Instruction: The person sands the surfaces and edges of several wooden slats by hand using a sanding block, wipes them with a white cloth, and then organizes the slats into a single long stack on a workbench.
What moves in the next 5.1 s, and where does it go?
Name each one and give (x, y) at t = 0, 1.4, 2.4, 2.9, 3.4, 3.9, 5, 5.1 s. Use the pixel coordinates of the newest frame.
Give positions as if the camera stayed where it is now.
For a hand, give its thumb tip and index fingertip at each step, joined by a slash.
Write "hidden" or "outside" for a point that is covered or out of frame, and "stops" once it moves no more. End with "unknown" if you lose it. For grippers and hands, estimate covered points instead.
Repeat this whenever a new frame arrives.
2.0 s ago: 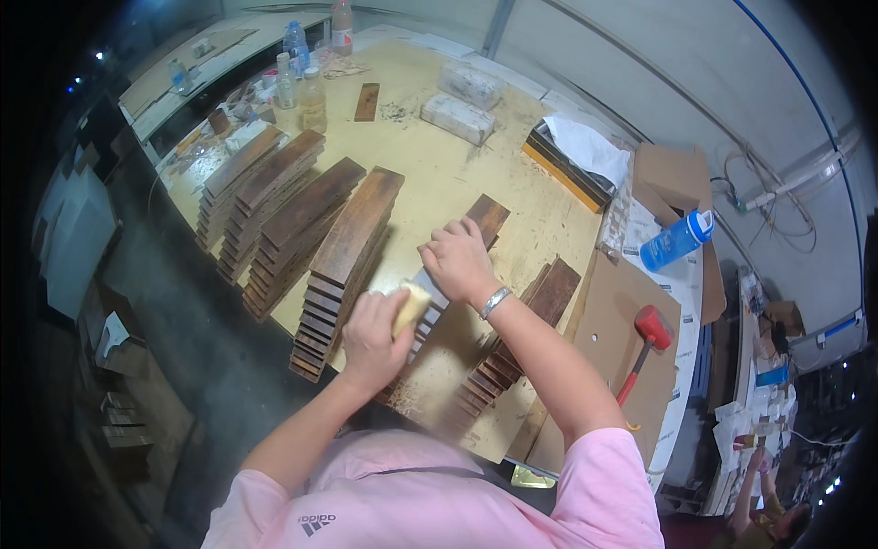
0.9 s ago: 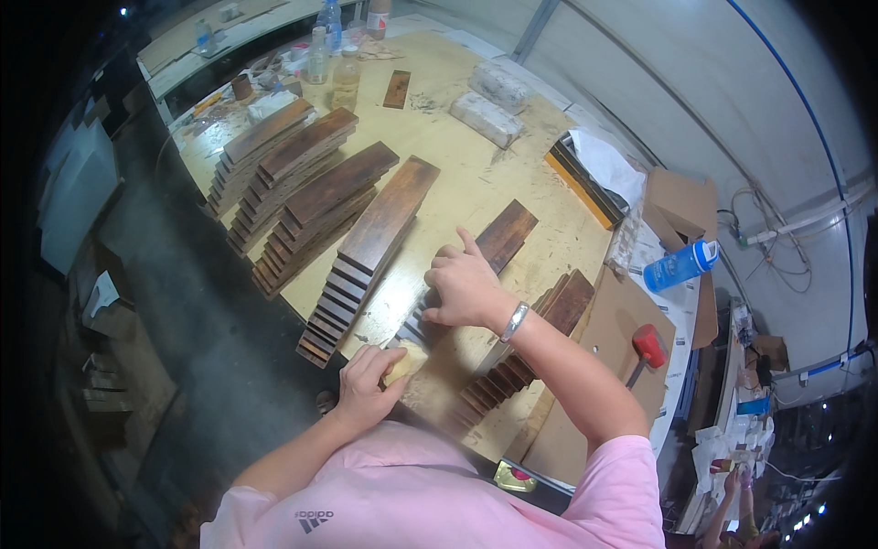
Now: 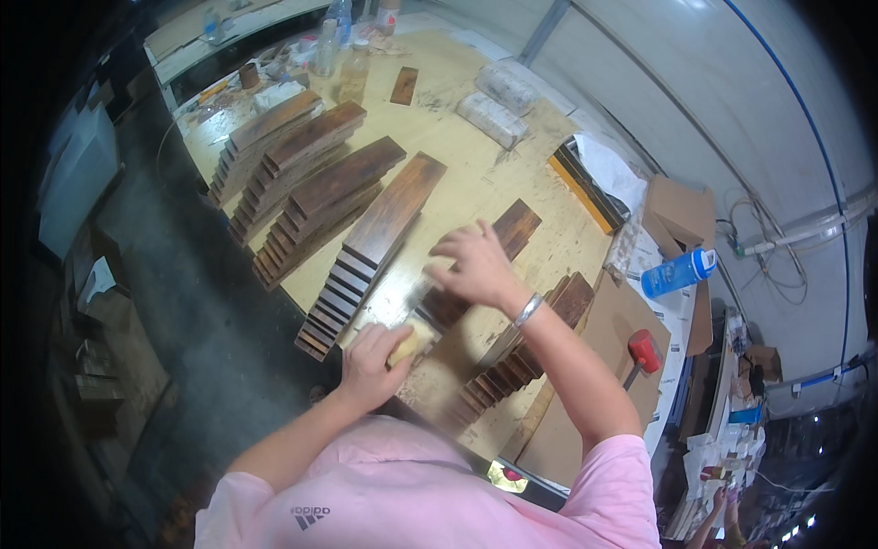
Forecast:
yellow sanding block: (407, 343) (393, 346) (393, 366) (384, 362) (376, 381) (381, 397) (512, 354) (519, 391)
left hand: (405, 354)/(407, 331) (390, 370)/(392, 344) (390, 377)/(385, 353) (388, 379)/(381, 358) (375, 395)/(370, 372) (378, 408)/(371, 384) (500, 380)/(517, 353) (501, 400)/(521, 375)
right hand: (426, 271)/(437, 268) (446, 246)/(460, 262) (443, 239)/(457, 256) (440, 242)/(455, 257) (440, 242)/(457, 259) (438, 242)/(453, 260) (516, 304)/(521, 312) (516, 303)/(521, 311)

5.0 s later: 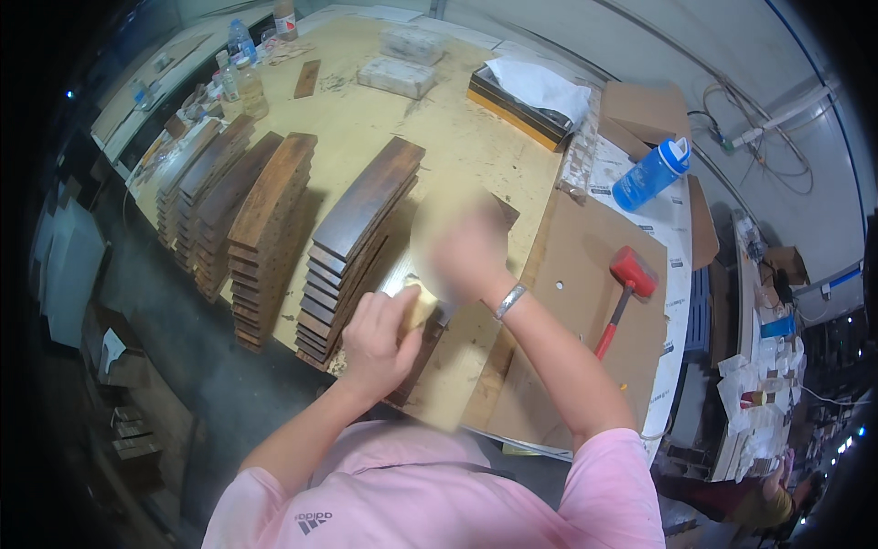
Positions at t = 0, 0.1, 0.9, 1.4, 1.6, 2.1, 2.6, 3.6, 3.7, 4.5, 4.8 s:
yellow sanding block: (417, 306) (440, 348) (412, 347) (407, 366) (391, 357) (357, 391) (368, 408) (401, 402) (412, 415) (386, 399) (431, 411)
left hand: (415, 338)/(418, 304) (425, 362)/(434, 329) (397, 374)/(409, 348) (396, 383)/(409, 365) (384, 380)/(386, 358) (363, 407)/(352, 383) (371, 423)/(361, 397) (398, 416)/(401, 398) (404, 425)/(410, 407) (388, 410)/(380, 385) (428, 423)/(430, 402)
right hand: (431, 250)/(447, 258) (429, 249)/(446, 257) (430, 249)/(446, 258) (440, 249)/(453, 256) (440, 246)/(455, 256) (415, 342)/(385, 294) (409, 368)/(386, 351) (415, 288)/(434, 289) stops

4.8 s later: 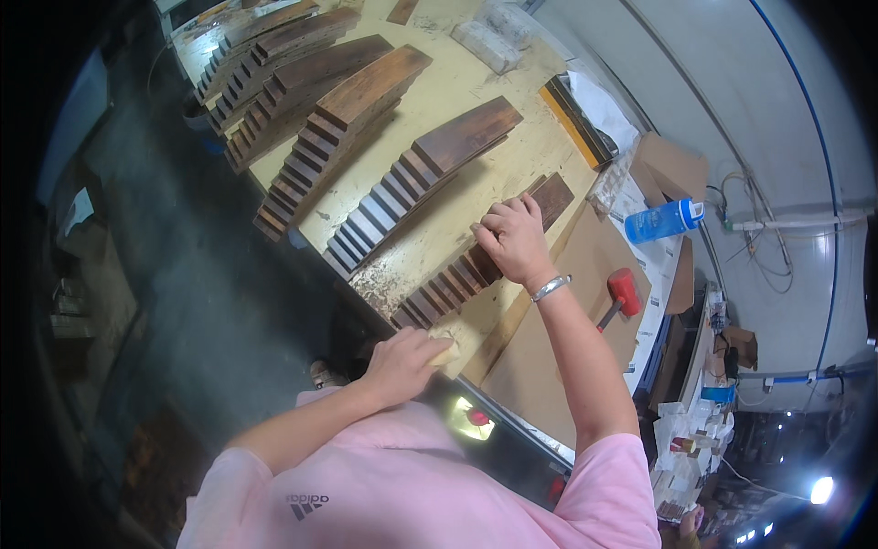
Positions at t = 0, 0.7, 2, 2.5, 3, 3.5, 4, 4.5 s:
yellow sanding block: (444, 351) (416, 299) (448, 262) (482, 268) (386, 286) (199, 85) (208, 43) (202, 28)
left hand: (436, 363)/(448, 342) (407, 313)/(415, 288) (443, 284)/(450, 251) (463, 291)/(484, 265) (378, 301)/(381, 261) (195, 94)/(189, 82) (205, 49)/(204, 40) outside
right hand: (477, 227)/(487, 234) (475, 228)/(486, 235) (486, 219)/(484, 224) (488, 221)/(485, 227) (487, 225)/(486, 230) (512, 246)/(510, 239) (351, 410)/(357, 404) (322, 344)/(325, 345)

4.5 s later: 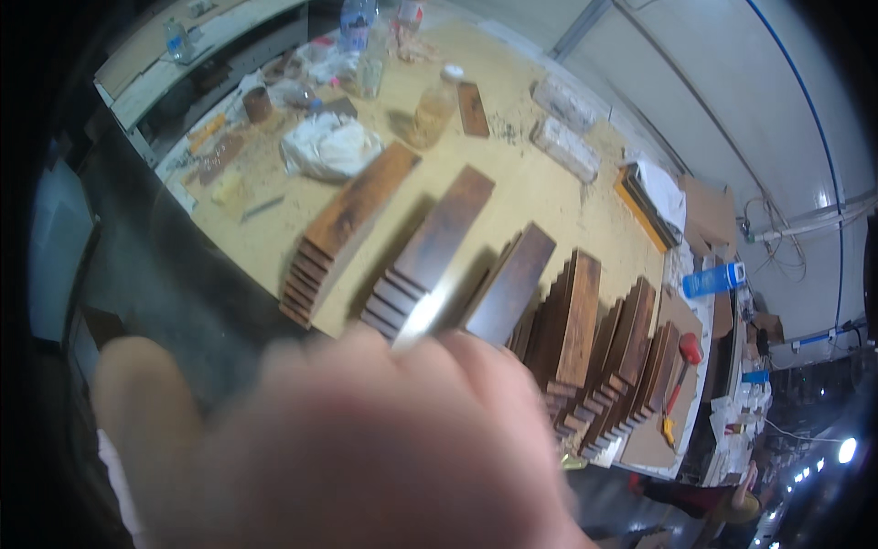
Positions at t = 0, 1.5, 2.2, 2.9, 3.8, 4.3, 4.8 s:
white cloth: (329, 145) (329, 145) (329, 145) (359, 147) (273, 211) (290, 249) (332, 271)
left hand: (462, 427)/(470, 379) outside (175, 401)/(258, 225) (346, 171)/(366, 138) (244, 230)/(251, 210) (295, 270)/(297, 245) (319, 315)/(333, 294)
right hand: (516, 488)/(516, 486) (483, 476)/(481, 473) (443, 476)/(445, 473) (444, 480)/(445, 477) (354, 186)/(355, 186) (345, 203)/(364, 217) (345, 202)/(365, 216)

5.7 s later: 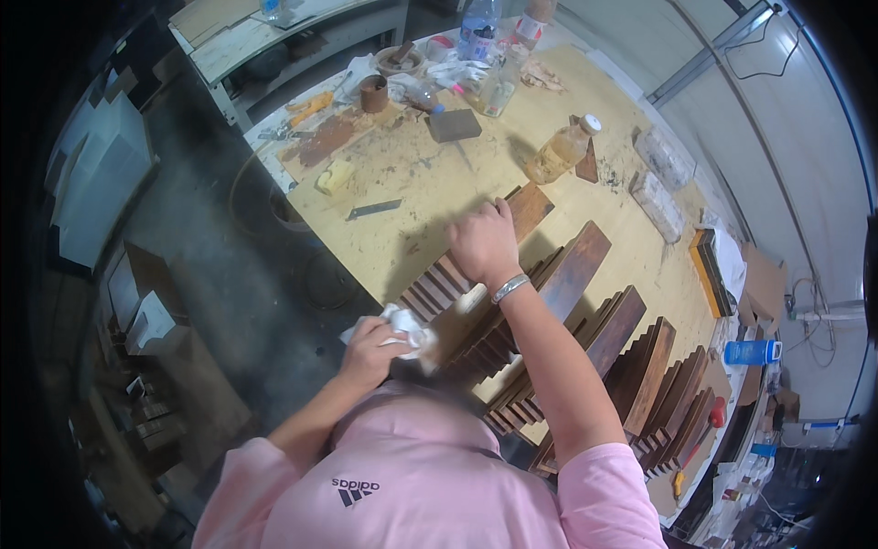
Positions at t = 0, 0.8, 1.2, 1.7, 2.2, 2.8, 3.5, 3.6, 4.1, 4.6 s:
white cloth: (406, 334) (390, 338) (391, 347) (445, 351) (433, 375) (470, 364) (572, 422) (565, 413) (561, 400) (509, 405)
left hand: (392, 349)/(408, 345) (383, 354)/(392, 358) (358, 344)/(373, 345) (432, 386)/(431, 390) (411, 376)/(429, 377) (450, 381)/(479, 378) (533, 404)/(563, 406) (544, 404)/(571, 405) (540, 407)/(558, 405) (495, 419)/(517, 415)
right hand: (450, 225)/(465, 238) (452, 226)/(466, 239) (518, 238)/(522, 238) (519, 266)/(527, 279) (518, 264)/(526, 277) (516, 264)/(523, 274) (573, 329)/(578, 330) (565, 317)/(567, 318) stops

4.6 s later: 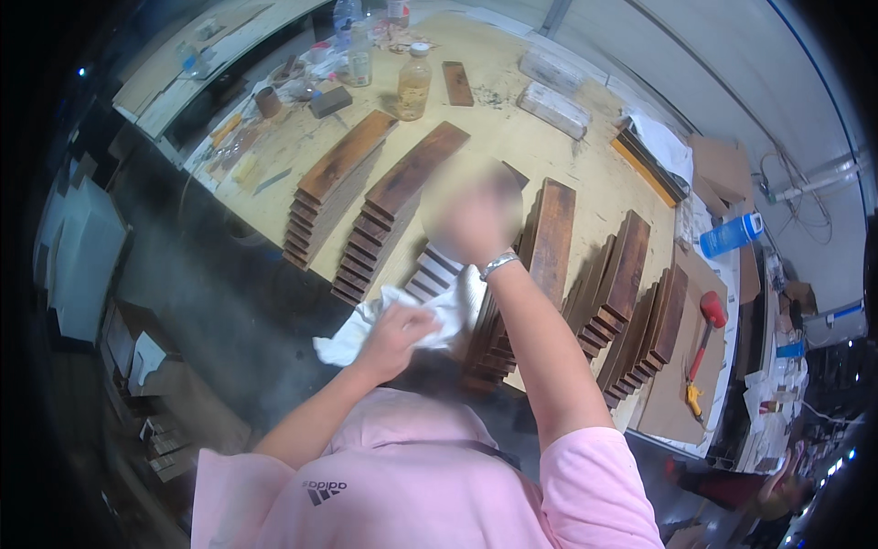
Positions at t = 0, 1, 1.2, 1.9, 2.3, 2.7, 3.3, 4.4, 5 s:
white cloth: (412, 316) (377, 350) (378, 373) (558, 314) (480, 364) (447, 389) (477, 425) (540, 381) (604, 388)
left hand: (405, 336)/(427, 327) (358, 361)/(375, 357) (356, 366)/(373, 363) (526, 313)/(553, 302) (472, 375)/(485, 369) (441, 406)/(451, 405) (458, 434)/(474, 434) (524, 408)/(532, 411) (584, 413)/(601, 410)
right hand: (445, 207)/(451, 213) (453, 208)/(458, 213) (451, 203)/(456, 193) (515, 236)/(512, 233) (506, 236)/(501, 234) (508, 229)/(503, 228) (562, 223)/(558, 212) (584, 248)/(579, 251) (636, 302)/(629, 298)

